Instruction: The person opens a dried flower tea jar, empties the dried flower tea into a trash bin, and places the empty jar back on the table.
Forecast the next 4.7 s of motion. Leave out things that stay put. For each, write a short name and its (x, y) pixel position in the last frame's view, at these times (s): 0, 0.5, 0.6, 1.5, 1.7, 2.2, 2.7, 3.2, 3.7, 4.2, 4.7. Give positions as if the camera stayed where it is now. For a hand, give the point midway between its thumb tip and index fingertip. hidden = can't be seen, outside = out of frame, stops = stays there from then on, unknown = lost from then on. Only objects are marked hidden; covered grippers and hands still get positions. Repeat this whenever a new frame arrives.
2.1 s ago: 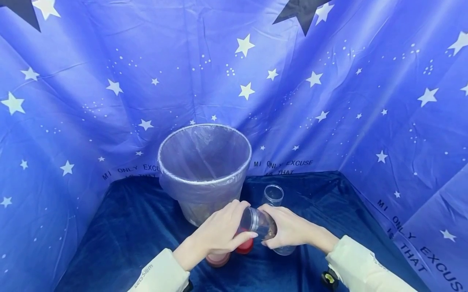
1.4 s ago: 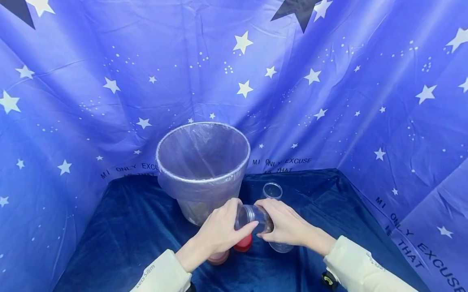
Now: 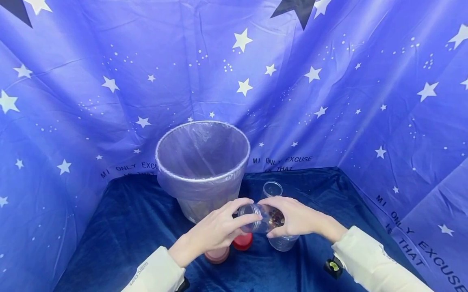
tall clear plastic tea jar: (268, 217) (265, 221) (264, 222) (258, 218) (257, 219) (260, 215) (266, 215) stops
clear plastic jar lid: (249, 217) (247, 220) (246, 221) (238, 215) (237, 216) (243, 211) (250, 213) (248, 216) stops
dried flower tea: (276, 217) (271, 222) (270, 223) (266, 222) (265, 223) (269, 219) (274, 218) stops
left hand: (259, 225) (258, 225) (258, 226) (253, 212) (250, 210) (250, 204) (258, 227) (258, 221) (255, 214) (253, 215) (254, 221)

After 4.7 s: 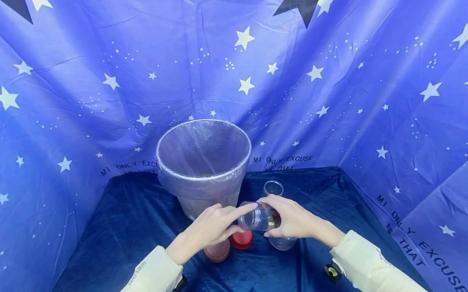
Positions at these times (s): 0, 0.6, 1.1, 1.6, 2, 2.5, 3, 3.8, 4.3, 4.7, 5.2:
tall clear plastic tea jar: (265, 217) (265, 218) (264, 217) (267, 215) (270, 213) (272, 208) (272, 208) (272, 210) stops
clear plastic jar lid: (248, 216) (247, 217) (245, 216) (245, 215) (243, 217) (242, 229) (243, 242) (243, 255) (244, 260) stops
dried flower tea: (274, 219) (273, 220) (273, 219) (277, 219) (281, 216) stops
left hand: (255, 220) (255, 218) (254, 214) (252, 214) (251, 217) (251, 231) (251, 246) (251, 257) (255, 262) (254, 268) (255, 269)
right hand: (266, 219) (266, 221) (266, 220) (269, 219) (274, 216) (278, 211) (278, 211) (277, 212) stops

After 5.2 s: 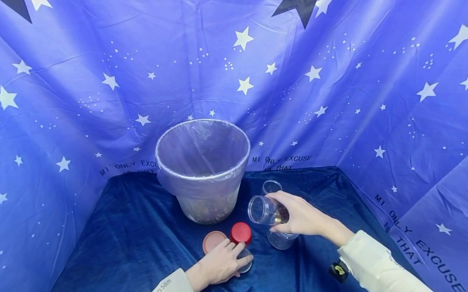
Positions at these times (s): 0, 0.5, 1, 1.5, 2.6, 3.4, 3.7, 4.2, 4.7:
tall clear plastic tea jar: (268, 211) (268, 211) (268, 211) (267, 211) (272, 204) (277, 198) (279, 194) (283, 190) (283, 186)
dried flower tea: (281, 214) (280, 215) (281, 214) (279, 215) (284, 208) (290, 202) (292, 199) (295, 195) (295, 191)
left hand: (254, 268) (253, 266) (253, 266) (252, 266) (253, 266) (252, 246) (252, 234) (252, 218) (249, 210)
right hand: (274, 214) (273, 213) (273, 213) (272, 213) (277, 207) (283, 200) (286, 199) (289, 193) (288, 189)

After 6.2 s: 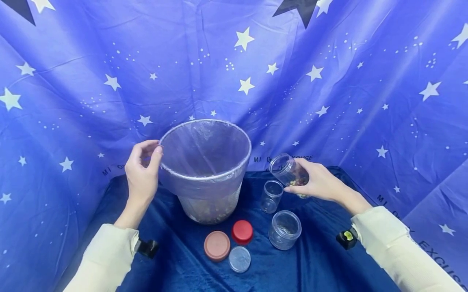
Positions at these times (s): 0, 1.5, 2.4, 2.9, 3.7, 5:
tall clear plastic tea jar: (290, 173) (288, 167) (285, 149) (284, 139) (269, 129) (254, 134)
dried flower tea: (299, 181) (296, 179) (291, 164) (290, 153) (281, 135) (262, 138)
right hand: (293, 178) (291, 171) (290, 153) (291, 145) (278, 132) (262, 130)

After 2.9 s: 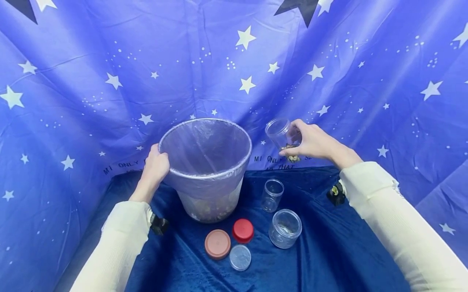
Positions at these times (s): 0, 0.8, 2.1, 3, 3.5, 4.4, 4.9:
tall clear plastic tea jar: (284, 138) (270, 128) (255, 133) stops
dried flower tea: (291, 152) (282, 134) (263, 137) (257, 139) (253, 140) (254, 140) (251, 137)
right hand: (291, 144) (278, 131) (263, 130) (260, 131) (259, 131) (262, 133) (260, 129)

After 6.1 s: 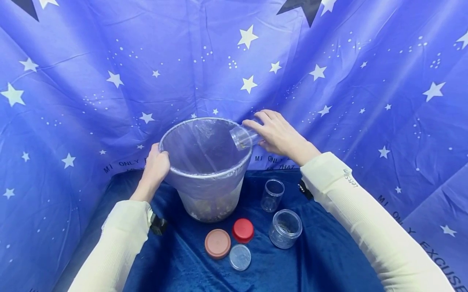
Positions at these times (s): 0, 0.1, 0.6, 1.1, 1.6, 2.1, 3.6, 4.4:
tall clear plastic tea jar: (249, 135) (249, 135) (252, 134) (252, 130) (249, 132) (246, 136) (238, 147) (236, 148)
right hand: (258, 133) (259, 132) (264, 131) (266, 127) (263, 131) (258, 133) (243, 138) (243, 142)

